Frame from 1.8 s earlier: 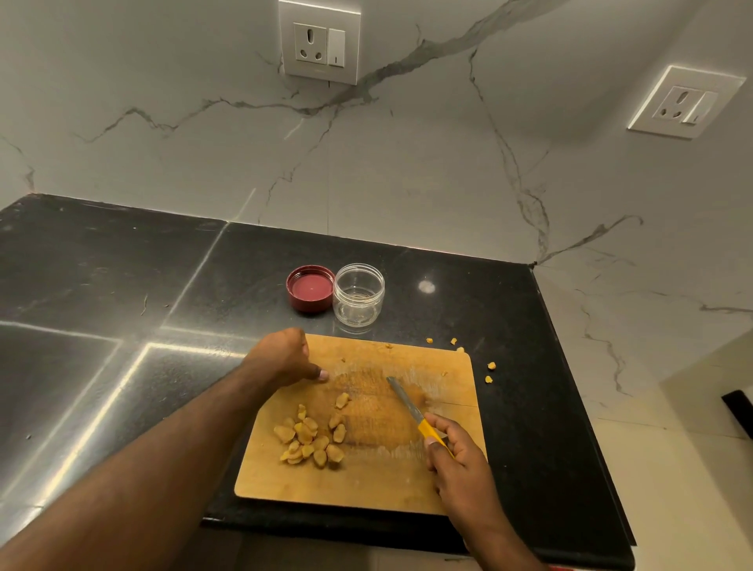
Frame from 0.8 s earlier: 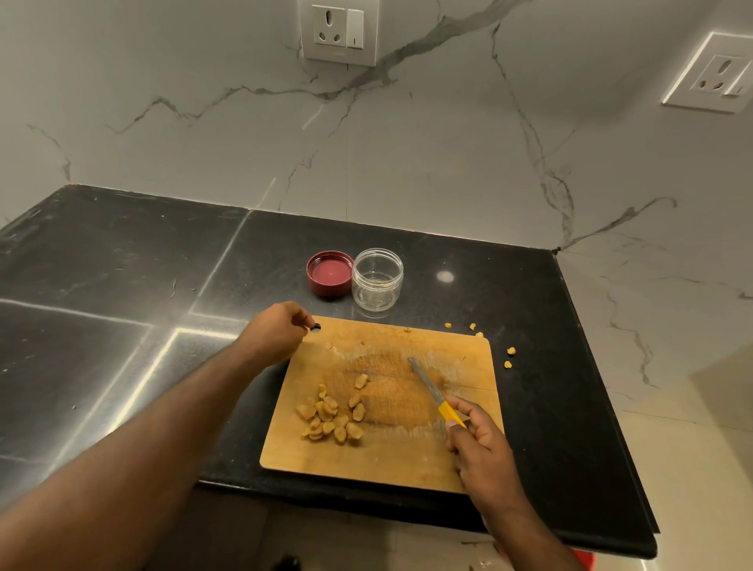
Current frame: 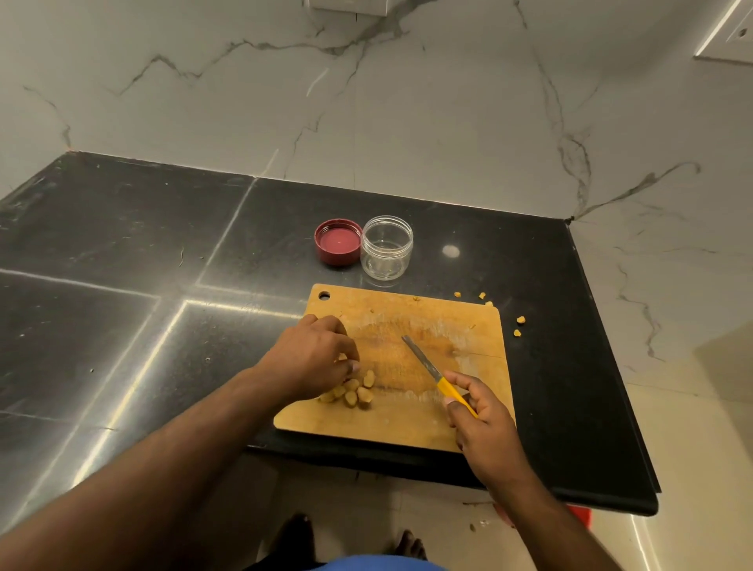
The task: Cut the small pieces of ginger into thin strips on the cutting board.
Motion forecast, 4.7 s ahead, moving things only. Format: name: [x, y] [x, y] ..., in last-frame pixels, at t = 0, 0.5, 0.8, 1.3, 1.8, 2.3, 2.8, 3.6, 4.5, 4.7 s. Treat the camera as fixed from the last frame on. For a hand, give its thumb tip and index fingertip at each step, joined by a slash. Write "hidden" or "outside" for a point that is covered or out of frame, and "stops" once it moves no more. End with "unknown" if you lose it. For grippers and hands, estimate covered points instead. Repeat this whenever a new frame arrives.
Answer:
yellow-handled knife: [439, 378] [440, 379] [455, 374] [475, 388] [442, 392] [429, 380] [434, 395] [428, 380] [447, 390] [434, 386]
small ginger slice: [363, 363] [357, 374] [370, 355] [406, 355] stops
left hand: [363, 362]/[363, 353] [370, 388]/[375, 380] [383, 361]/[391, 358] [399, 352]/[405, 337] [413, 356]/[408, 342] [410, 352]/[409, 346] [411, 352]/[408, 352] [407, 355]/[407, 351] stops
right hand: [446, 396]/[441, 372] [447, 396]/[441, 373] [464, 392]/[457, 369] [479, 418]/[475, 385] [448, 417]/[446, 375] [437, 416]/[428, 372] [444, 438]/[431, 391] [434, 416]/[425, 371] [451, 436]/[439, 393] [440, 420]/[435, 373]

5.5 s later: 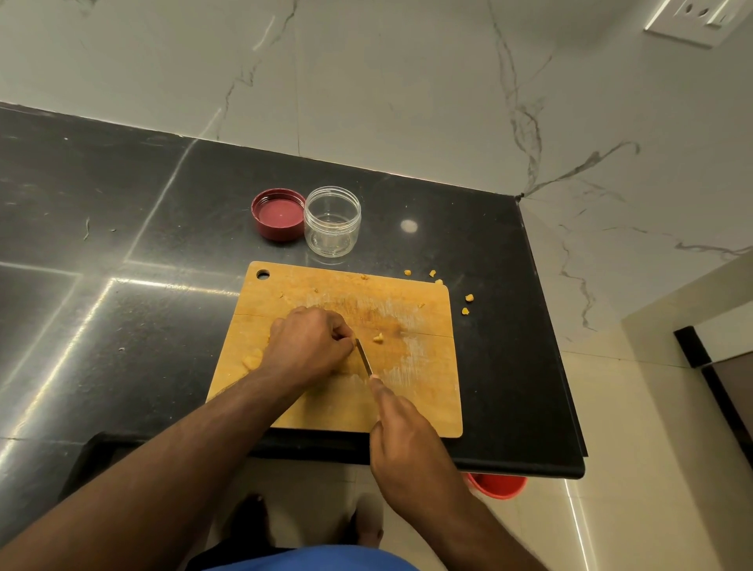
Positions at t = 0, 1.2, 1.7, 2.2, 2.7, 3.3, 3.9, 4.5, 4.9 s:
yellow-handled knife: [371, 373] [371, 380] [367, 368] [364, 370] [366, 369] [373, 387] [366, 367] [392, 380] [393, 373]
small ginger slice: [353, 340] [355, 341] [351, 339] [352, 337] [350, 338] [351, 341] [349, 339] [367, 335] [372, 328]
left hand: [352, 334]/[351, 334] [350, 331]/[347, 331] [347, 331]/[346, 330] [348, 330]/[345, 334] [347, 332]/[344, 332] [346, 331]/[343, 333] [345, 329]/[343, 331] [337, 331]/[343, 328] [286, 320]/[302, 316]
right hand: [375, 412]/[371, 362] [377, 418]/[371, 369] [372, 403]/[367, 356] [368, 408]/[363, 362] [371, 403]/[366, 356] [382, 426]/[374, 378] [371, 401]/[364, 357] [401, 418]/[394, 370] [395, 408]/[392, 363]

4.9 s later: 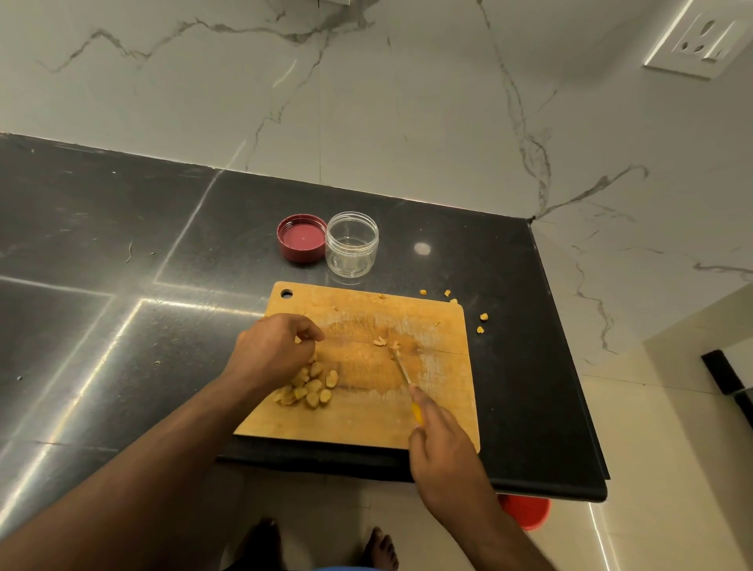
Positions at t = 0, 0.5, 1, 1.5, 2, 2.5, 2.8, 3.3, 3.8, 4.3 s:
yellow-handled knife: [411, 387] [429, 393] [394, 395] [400, 397] [408, 396] [382, 385] [371, 380] [403, 384] [379, 382] [376, 388]
small ginger slice: hidden hidden hidden [342, 365] [350, 359] stops
left hand: [309, 336]/[323, 332] [293, 342]/[303, 335] [321, 358]/[324, 343] [346, 360]/[354, 353] [350, 359]/[349, 344] [354, 353]/[352, 346] [353, 351]/[353, 350] [353, 354]/[351, 347] [352, 350]/[349, 348] [350, 348]/[348, 353]
right hand: [413, 422]/[410, 378] [427, 424]/[426, 381] [400, 427]/[396, 384] [409, 429]/[405, 386] [415, 426]/[411, 386] [389, 415]/[381, 372] [378, 415]/[371, 370] [405, 444]/[389, 421] [388, 416]/[377, 374] [385, 428]/[375, 380]

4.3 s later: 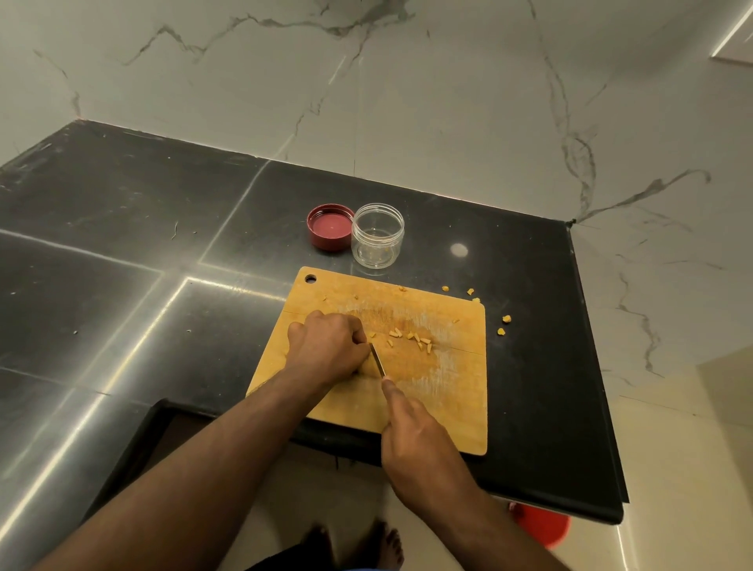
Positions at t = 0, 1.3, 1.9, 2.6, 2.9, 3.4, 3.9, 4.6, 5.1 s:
left hand: [365, 336]/[362, 340] [362, 335]/[361, 336] [362, 337]/[362, 331] [360, 335]/[359, 338] [358, 337]/[356, 342] [358, 336]/[355, 342] [356, 339]/[355, 342] [356, 335]/[353, 341] [333, 329]/[340, 324]
right hand: [388, 415]/[384, 367] [380, 409]/[378, 366] [395, 409]/[394, 364] [377, 401]/[374, 359] [388, 416]/[386, 370] [371, 404]/[369, 360] [384, 417]/[384, 371] [376, 410]/[373, 367] [378, 421]/[375, 375]

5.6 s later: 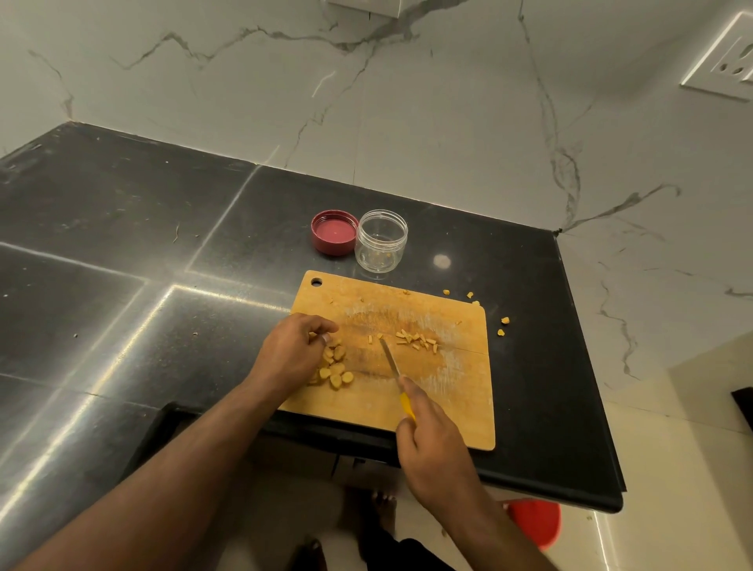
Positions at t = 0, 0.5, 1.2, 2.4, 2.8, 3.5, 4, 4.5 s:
yellow-handled knife: [399, 377] [413, 383] [409, 387] [428, 388] [425, 387] [419, 389] [411, 389] [410, 383]
small ginger slice: hidden hidden [331, 345] [375, 346] [379, 346] [376, 349] [373, 351] [380, 351]
left hand: [326, 331]/[334, 321] [322, 328]/[331, 316] [342, 348]/[346, 339] [374, 345]/[382, 331] [374, 340]/[378, 339] [382, 351]/[381, 338] [368, 352]/[375, 338] [378, 350]/[381, 339]
right hand: [399, 408]/[399, 365] [414, 413]/[416, 370] [412, 419]/[413, 378] [431, 417]/[431, 377] [429, 416]/[428, 377] [422, 417]/[421, 376] [412, 415]/[413, 375] [411, 409]/[412, 367]

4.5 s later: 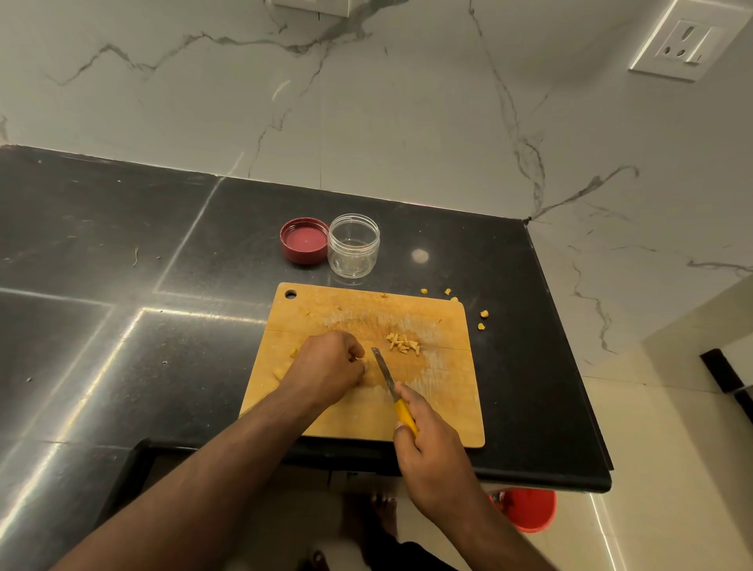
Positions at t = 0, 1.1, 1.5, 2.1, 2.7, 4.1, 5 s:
yellow-handled knife: [394, 391] [381, 383] [380, 380] [381, 380] [381, 380] [404, 387] [436, 384]
left hand: [360, 359]/[362, 347] [358, 360]/[363, 362] [358, 358]/[362, 362] [355, 355]/[360, 348] [358, 353]/[362, 346] [350, 346]/[357, 333] [418, 282]/[417, 280]
right hand: [397, 418]/[395, 374] [388, 412]/[381, 369] [388, 403]/[379, 364] [383, 400]/[380, 361] [387, 404]/[381, 363] [414, 413]/[407, 371] [438, 413]/[432, 372]

